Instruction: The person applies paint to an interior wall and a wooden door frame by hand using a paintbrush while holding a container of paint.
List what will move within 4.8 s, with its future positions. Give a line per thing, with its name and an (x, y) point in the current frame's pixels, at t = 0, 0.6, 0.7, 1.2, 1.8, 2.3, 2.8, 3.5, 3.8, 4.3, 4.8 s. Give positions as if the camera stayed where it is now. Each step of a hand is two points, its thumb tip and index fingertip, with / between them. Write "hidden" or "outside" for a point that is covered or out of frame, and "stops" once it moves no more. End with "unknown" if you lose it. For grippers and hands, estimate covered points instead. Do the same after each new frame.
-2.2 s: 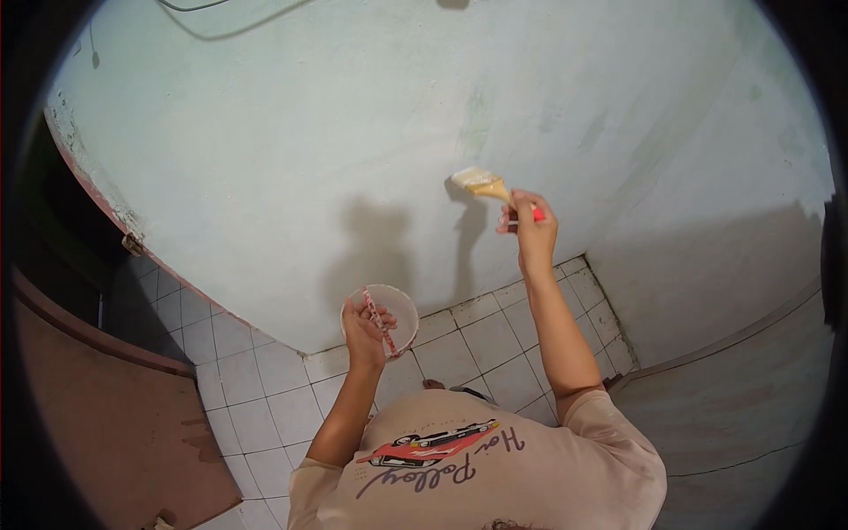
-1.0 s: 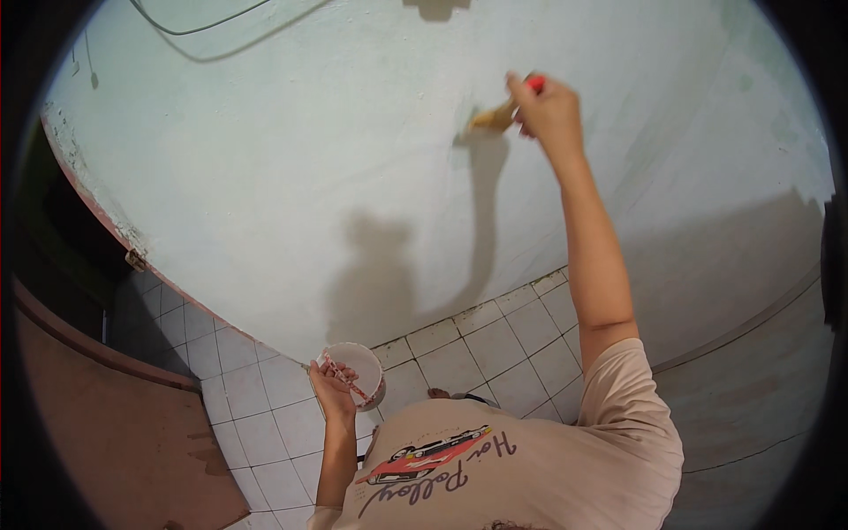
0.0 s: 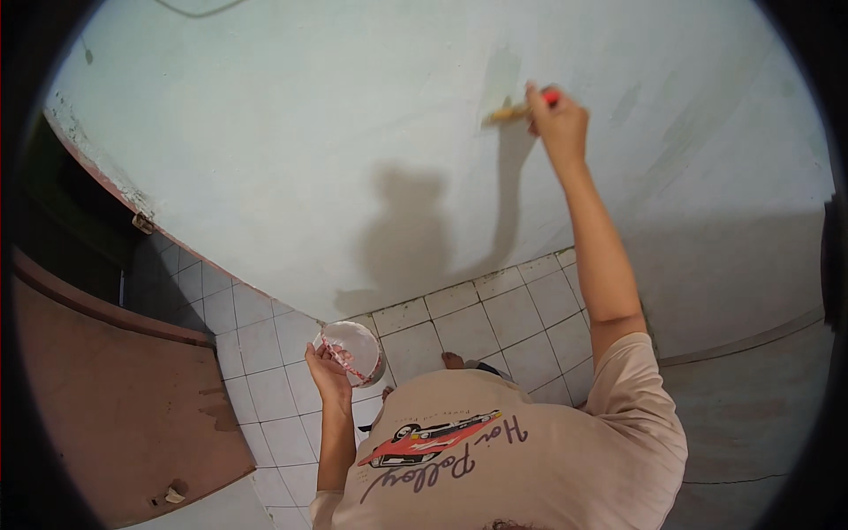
wooden paintbrush with red tip: (517, 111) (523, 102) (518, 110) (434, 270) (422, 301) (434, 308) (408, 359) (275, 344) (252, 329) hidden hidden
small white paint bucket with red-patterned handle: (350, 354) (349, 360) (348, 362) (352, 370) (347, 377) (326, 401) (292, 462) (233, 359) (223, 328) (215, 319) (214, 307)
left hand: (308, 344)/(329, 341) (305, 356)/(325, 353) (308, 360)/(327, 357) (319, 369)/(336, 365) (320, 367)/(336, 367) (302, 398)/(313, 401) (262, 445)/(271, 449) (208, 342)/(224, 347) (196, 295)/(225, 309) (189, 275)/(221, 296) (198, 261)/(223, 283)
right hand: (529, 88)/(532, 109) (543, 93)/(536, 109) (554, 101)/(544, 114) (455, 261)/(449, 264) (438, 304)/(431, 305) (451, 317)/(445, 315) (419, 366)/(416, 360) (291, 351)/(291, 340) (259, 337)/(266, 330) (251, 329)/(252, 325) (261, 317)/(265, 317)

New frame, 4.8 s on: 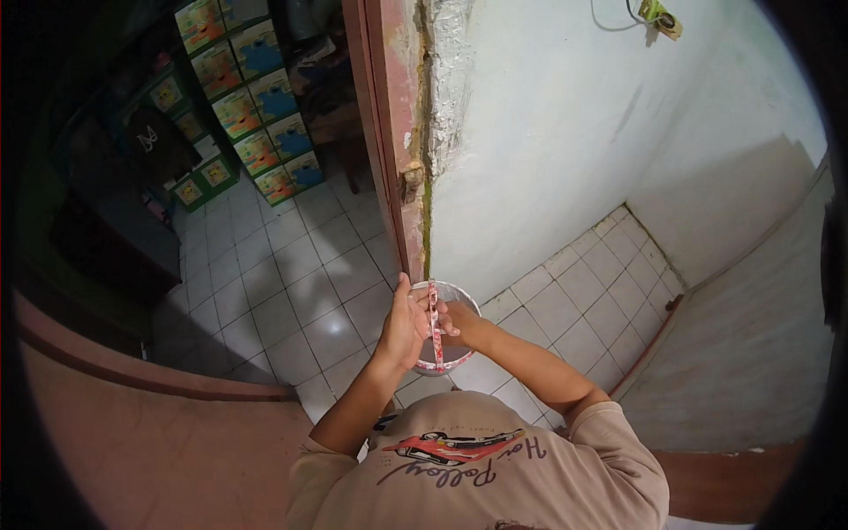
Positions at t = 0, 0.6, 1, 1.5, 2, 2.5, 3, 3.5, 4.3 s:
wooden paintbrush with red tip: hidden (461, 309) (469, 305) (484, 291) (505, 177) (497, 173) (509, 123) (512, 16) outside
small white paint bucket with red-patterned handle: (436, 327) (411, 305) (408, 300) (408, 300) (385, 309) (372, 322) (373, 324) (373, 326) (379, 332)
left hand: (399, 274)/(441, 295) (370, 245)/(426, 276) (356, 231)/(422, 264) (354, 242)/(417, 262) (336, 267)/(391, 280) (329, 285)/(375, 297) (329, 288)/(374, 301) (331, 289)/(373, 302) (337, 294)/(374, 309)
right hand: (435, 335)/(439, 334) (485, 309)/(472, 308) (501, 309)/(487, 302) (520, 297)/(506, 290) (544, 173)/(536, 180) (524, 142)/(521, 169) (531, 89)/(530, 122) outside/(546, 2) unknown

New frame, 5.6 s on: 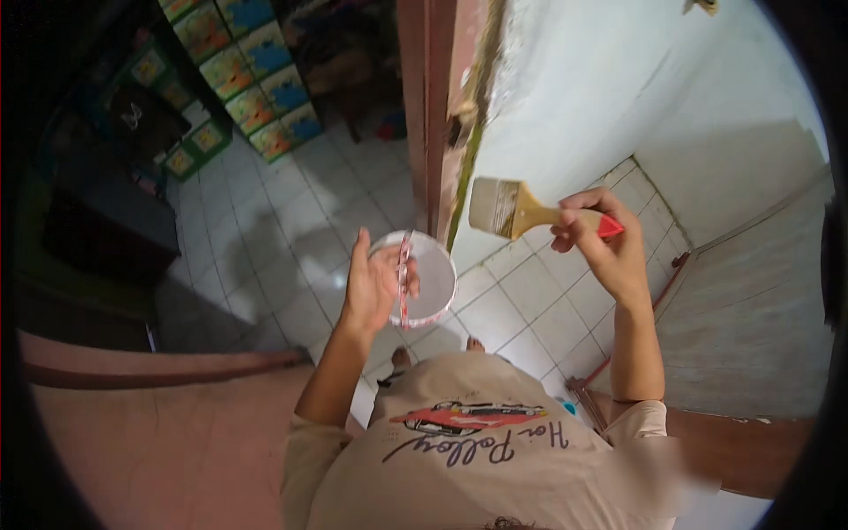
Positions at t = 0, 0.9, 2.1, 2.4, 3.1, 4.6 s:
wooden paintbrush with red tip: (534, 213) hidden (459, 254) (484, 241) outside hidden
small white paint bucket with red-patterned handle: (408, 280) (416, 279) (391, 274) (394, 266) (393, 289) (385, 298)
left hand: (358, 231)/(411, 250) (363, 222)/(425, 241) (332, 234)/(399, 236) (318, 231)/(387, 229) (326, 250)/(379, 258) (330, 260)/(374, 270)
right hand: (573, 207)/(570, 200) (423, 284)/(423, 285) (496, 248)/(479, 247) (529, 238)/(509, 235) outside unknown

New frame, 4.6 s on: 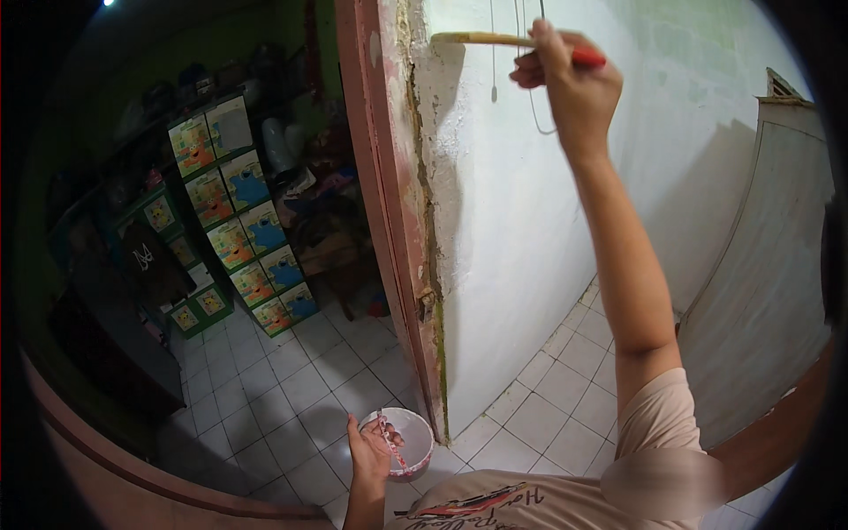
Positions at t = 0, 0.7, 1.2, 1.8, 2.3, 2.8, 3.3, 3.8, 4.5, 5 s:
wooden paintbrush with red tip: (510, 41) (498, 118) (503, 135) (495, 267) (496, 267) (492, 339) (408, 422) (418, 420) (427, 409) (451, 407)
small white paint bucket with red-patterned handle: (396, 443) (407, 442) (405, 442) (407, 443) (404, 449) (396, 438) (384, 427) (388, 432) (387, 420) (377, 418)
left hand: (347, 415)/(384, 422) (359, 411)/(396, 421) (360, 412)/(395, 422) (361, 416)/(395, 425) (360, 422)/(394, 431) (351, 414)/(390, 421) (338, 379)/(386, 400) (346, 382)/(396, 400) (333, 389)/(385, 394) (331, 385)/(381, 393)
right hand: (539, 33)/(535, 49) (526, 139)/(522, 131) (525, 163)/(522, 151) (510, 257)/(508, 266) (514, 242)/(514, 261) (519, 334)/(514, 331) (415, 427)/(412, 417) (399, 439)/(399, 433) (445, 403)/(437, 403) (481, 406)/(468, 405)

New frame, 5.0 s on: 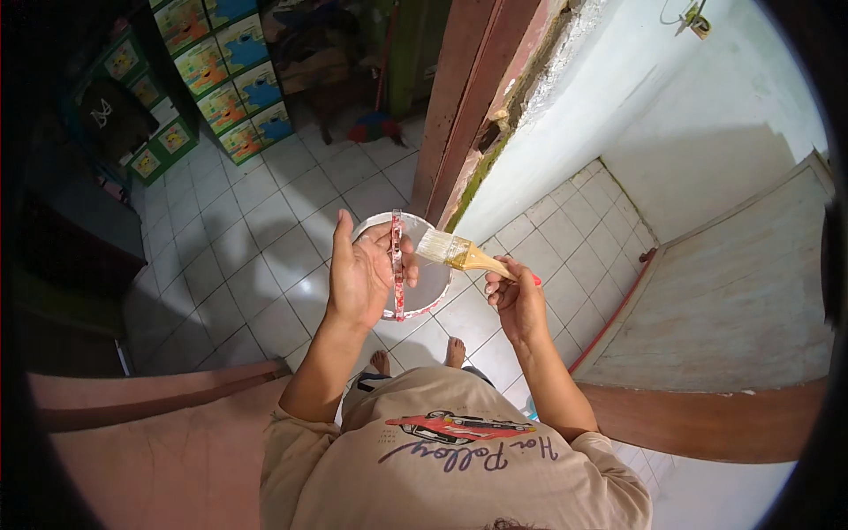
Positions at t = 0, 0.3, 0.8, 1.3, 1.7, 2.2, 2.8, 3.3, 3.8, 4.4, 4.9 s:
wooden paintbrush with red tip: (476, 258) (512, 245) (708, 44) outside outside outside (620, 54) (600, 83) (547, 156) (597, 109) (557, 160)
small white paint bucket with red-patterned handle: (399, 265) (382, 273) stops
left hand: (338, 215)/(406, 230) (333, 219)/(393, 240) (336, 223)/(385, 243) (336, 228)/(381, 246) (341, 226)/(386, 245) (345, 227)/(388, 248) (344, 234)/(387, 253) (343, 237)/(385, 256) stops
right hand: (514, 265)/(496, 260) (551, 261)/(534, 252) (748, 97)/(733, 79) (687, 22)/(695, 11) (692, 3)/outside (668, 30)/(685, 17) (614, 101)/(633, 83) (590, 128)/(605, 110) (552, 186)/(562, 171) (607, 148)/(616, 133) (559, 196)/(568, 182)

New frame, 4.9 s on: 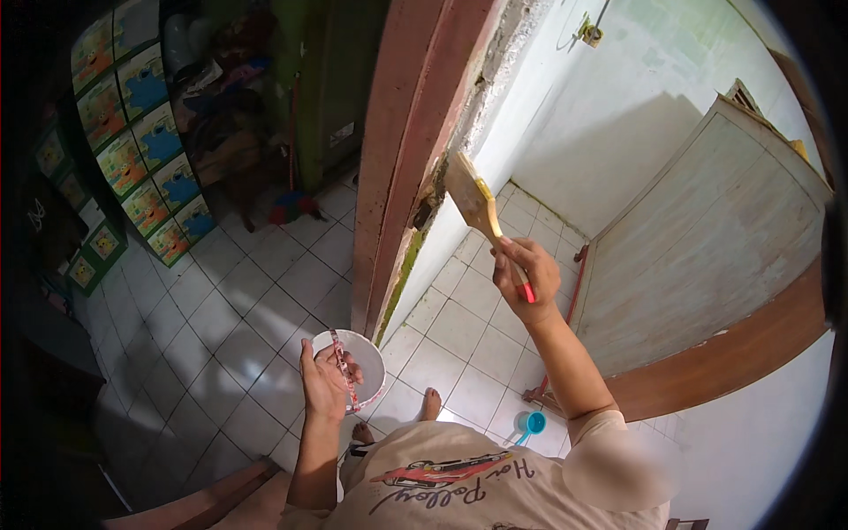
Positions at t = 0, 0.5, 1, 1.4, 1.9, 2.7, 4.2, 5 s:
wooden paintbrush with red tip: (486, 221) (503, 286) (457, 312) (426, 328) (393, 344) (463, 308) (470, 219) (469, 234)
small white paint bucket with red-patterned handle: (343, 371) (350, 362) (349, 354) (360, 360) (354, 348) (350, 354) stops
left hand: (301, 341)/(343, 349) (302, 332)/(351, 339) (303, 315)/(363, 328) (315, 315)/(370, 331) (307, 317)/(366, 326) (288, 328)/(351, 327) (297, 330)/(352, 336) (298, 330)/(351, 336)
right hand: (495, 255)/(501, 242) (521, 310)/(523, 302) (360, 370)/(358, 362) (358, 371)/(348, 364) (411, 340)/(404, 337) (502, 313)/(485, 307) (480, 253)/(492, 241) (484, 270)/(491, 260)

